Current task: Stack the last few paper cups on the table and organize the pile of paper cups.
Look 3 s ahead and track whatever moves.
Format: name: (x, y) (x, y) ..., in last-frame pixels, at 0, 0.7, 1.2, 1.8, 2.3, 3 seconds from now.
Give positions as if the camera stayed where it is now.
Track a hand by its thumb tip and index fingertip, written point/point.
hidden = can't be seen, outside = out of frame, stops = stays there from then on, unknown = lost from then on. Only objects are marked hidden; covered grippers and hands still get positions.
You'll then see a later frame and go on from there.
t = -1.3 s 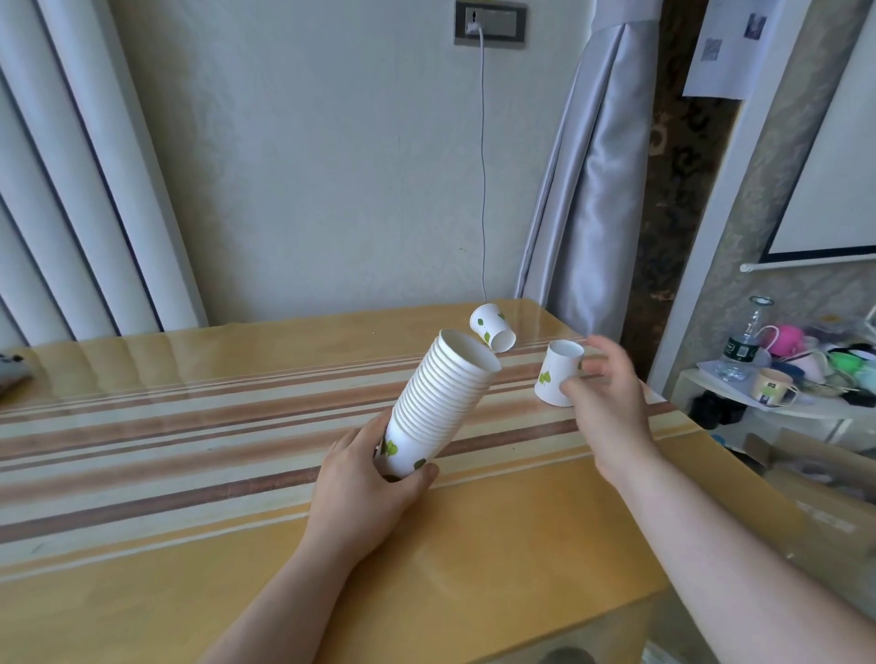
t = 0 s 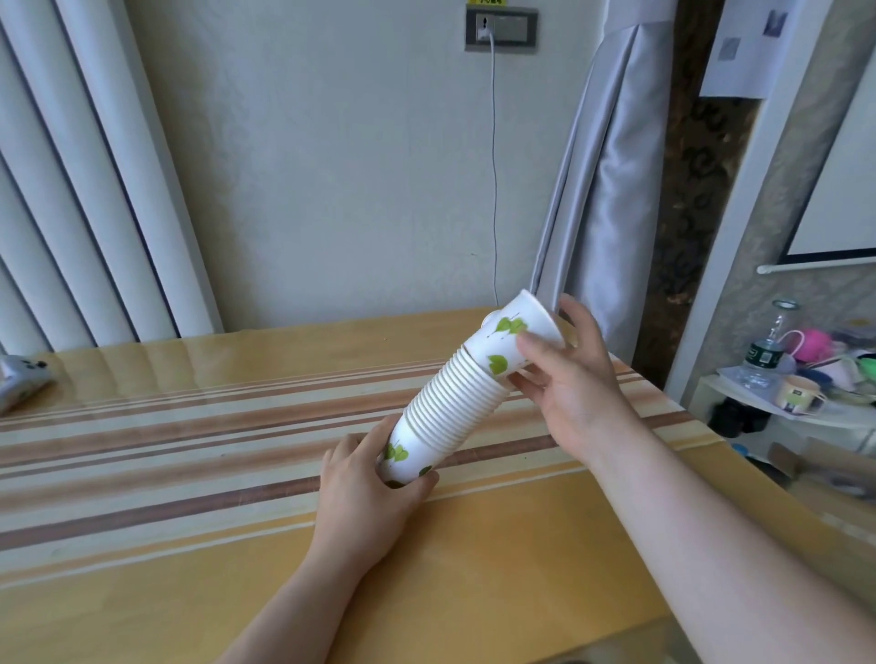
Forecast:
stack of white paper cups: (441, 416) (426, 402) (428, 403) (432, 405) (428, 399) (346, 378)
white paper cup with green leaves: hidden (499, 328) (518, 366) (543, 311) hidden hidden
left hand: (431, 472)/(407, 412) (433, 466)/(408, 414) (431, 462)/(406, 424) (428, 463)/(401, 415) (426, 469)/(403, 431) (370, 445)/(344, 427)
right hand: (515, 348)/(552, 302) (500, 327)/(524, 312) (514, 403)/(518, 377) (537, 305)/(540, 302) (418, 442)/(441, 374) (329, 441)/(354, 385)

